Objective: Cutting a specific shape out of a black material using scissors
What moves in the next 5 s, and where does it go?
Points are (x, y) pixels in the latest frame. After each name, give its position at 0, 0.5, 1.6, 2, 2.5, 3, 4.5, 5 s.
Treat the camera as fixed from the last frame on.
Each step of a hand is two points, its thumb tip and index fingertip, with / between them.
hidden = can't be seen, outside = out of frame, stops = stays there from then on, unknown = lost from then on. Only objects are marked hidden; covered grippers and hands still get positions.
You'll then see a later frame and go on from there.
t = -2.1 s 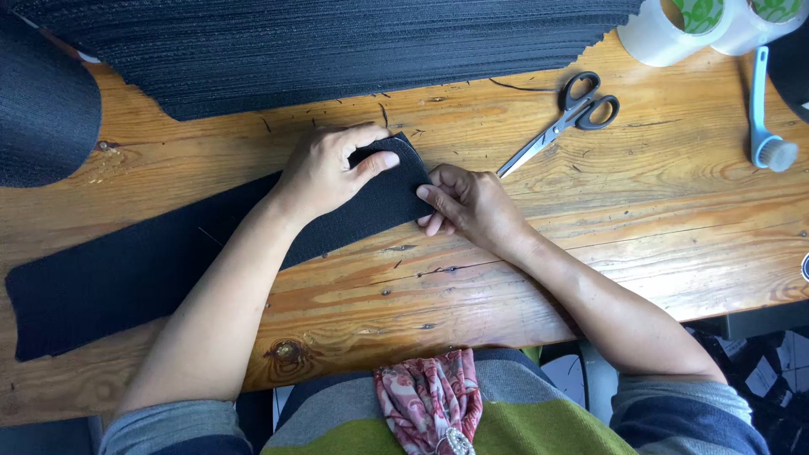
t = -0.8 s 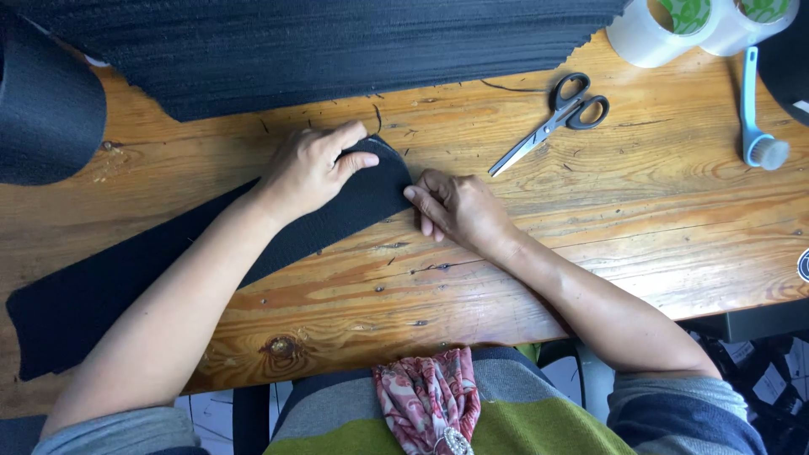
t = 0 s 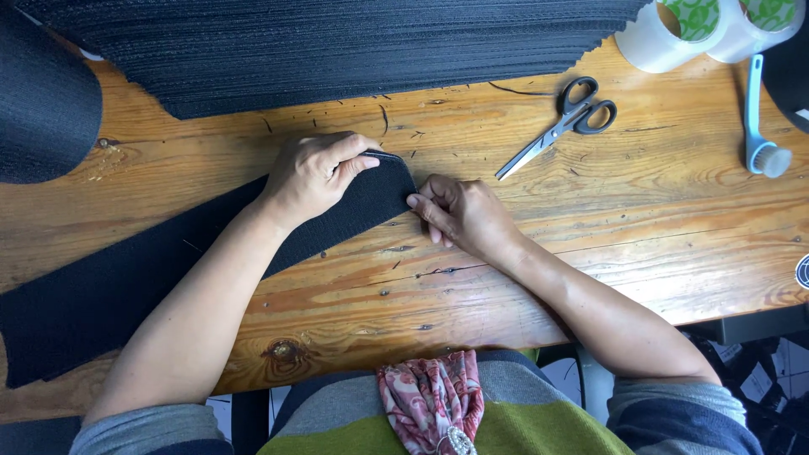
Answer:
long black fabric strip: (196, 249) (195, 250) (187, 251) (184, 250) (184, 251) (185, 250) (177, 248) (172, 249)
black-handled scissors: (559, 128) (559, 128) (559, 128) (559, 128) (559, 128) (559, 128) (561, 128) (518, 180)
left hand: (373, 156)/(375, 153) (358, 144)/(370, 139) (362, 155)/(374, 158) (357, 148)/(370, 146) (363, 149)/(370, 146) (356, 147)/(369, 140) (349, 131)/(350, 125) (341, 126)/(343, 119)
right hand: (415, 203)/(419, 214) (422, 200)/(409, 200) (412, 190)/(420, 193) (413, 196)/(410, 197) (412, 192)/(416, 195) (426, 179)/(415, 187) (609, 123)/(576, 93) (554, 155)/(536, 137)

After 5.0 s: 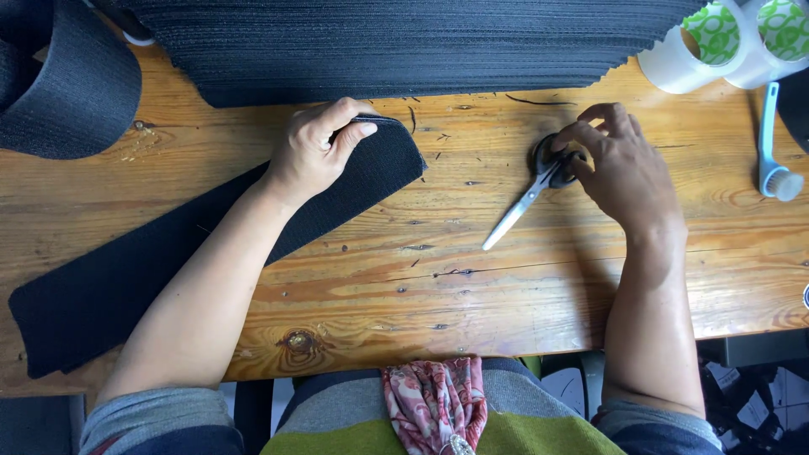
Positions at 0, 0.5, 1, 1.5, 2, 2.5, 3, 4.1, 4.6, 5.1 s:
long black fabric strip: (202, 231) (206, 229) (206, 229) (204, 235) (201, 256) (194, 257) (196, 254) (190, 255) stops
black-handled scissors: (536, 188) (525, 191) (520, 206) (520, 206) (520, 206) (520, 206) (518, 205) (496, 186) (454, 197) (438, 218)
left hand: (372, 124)/(374, 118) (368, 122)/(371, 114) (371, 123)/(378, 118) (374, 132)/(385, 130) (355, 158)/(361, 149) (343, 151)/(348, 144) (335, 142)/(337, 138) stops
right hand: (573, 166)/(557, 147) (568, 182)/(551, 161) (502, 157)/(489, 140) (418, 175)/(420, 178) (408, 191)/(406, 190) (472, 169)/(450, 157) (544, 184)/(523, 160) (542, 197)/(525, 172) (458, 240)/(464, 244) (451, 261)/(472, 273)

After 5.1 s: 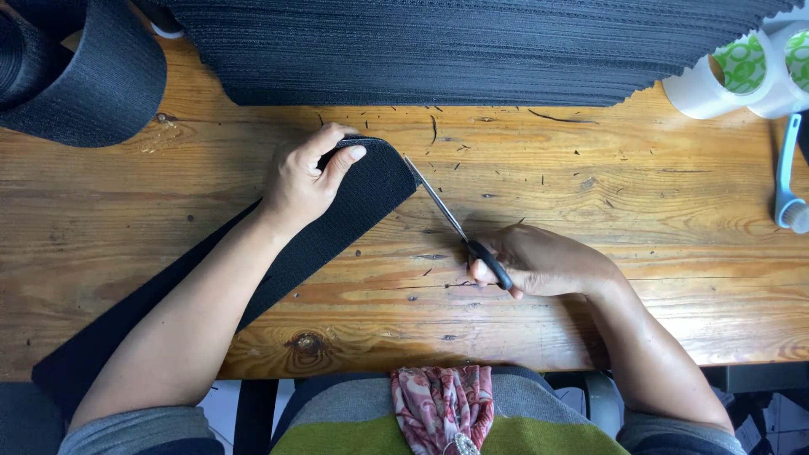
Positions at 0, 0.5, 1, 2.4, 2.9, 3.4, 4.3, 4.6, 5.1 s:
long black fabric strip: (209, 249) (208, 251) (205, 252) (266, 261) (271, 263) (267, 257) (258, 258) stops
black-handled scissors: (456, 227) (443, 230) (453, 135) (410, 143) (429, 135) (443, 190) (431, 202) stops
left hand: (359, 146)/(358, 141) (356, 144)/(357, 140) (359, 146)/(360, 142) (385, 172)/(382, 142) (367, 173)/(347, 174) (362, 174)/(361, 161) (363, 174)/(364, 145) (364, 173)/(365, 143) (364, 175)/(365, 152)
right hand: (470, 274)/(487, 285) (446, 279)/(464, 271) (411, 186)/(436, 161) (405, 182)/(414, 175) (406, 185)/(412, 169) (448, 244)/(460, 239) (431, 256)/(462, 238) (427, 254)/(459, 234) (424, 254)/(458, 234)

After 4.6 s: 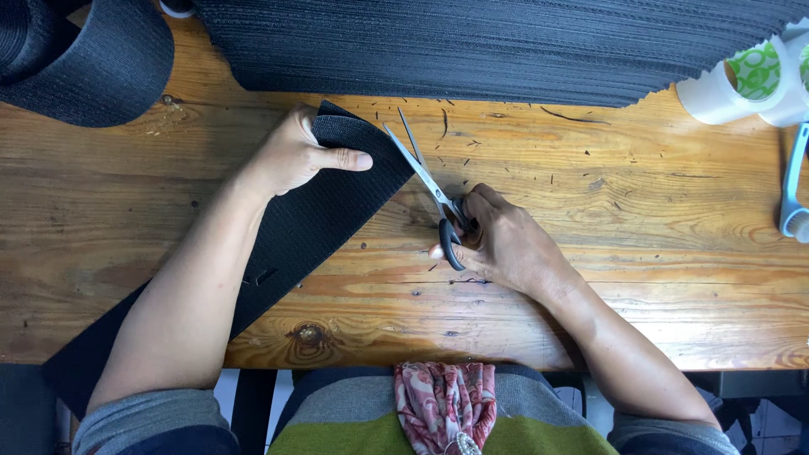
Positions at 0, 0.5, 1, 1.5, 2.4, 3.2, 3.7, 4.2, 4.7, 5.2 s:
black-handled scissors: (439, 196) (438, 194) (441, 196) (446, 207) (439, 206) (439, 204) (437, 203) (437, 202) (450, 209) (439, 210)

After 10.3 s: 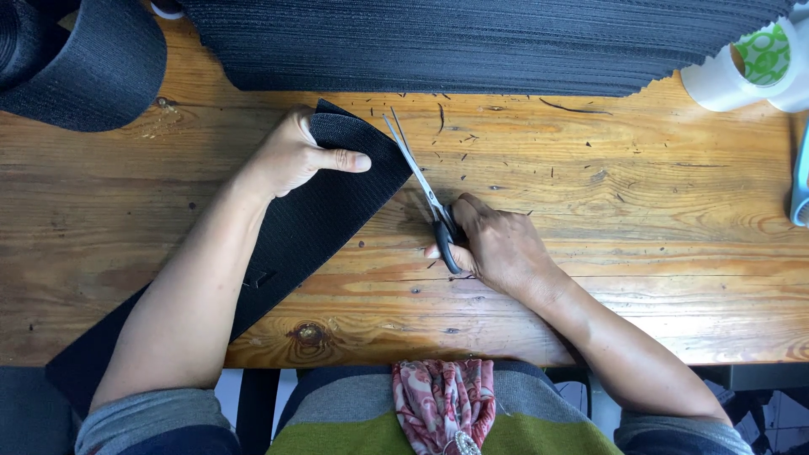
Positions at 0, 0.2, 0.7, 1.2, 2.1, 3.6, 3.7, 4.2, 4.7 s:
black-handled scissors: (432, 198) (431, 199) (432, 198) (432, 197) (431, 196) (458, 194) (452, 200) (435, 206) (431, 211)
right hand: (430, 252)/(459, 231) (428, 253)/(459, 230) (430, 250)/(458, 228) (432, 250)/(459, 229) (438, 244)/(459, 230) (449, 245)/(468, 234) (445, 250)/(465, 238) (429, 255)/(449, 245) (425, 264)/(447, 247)

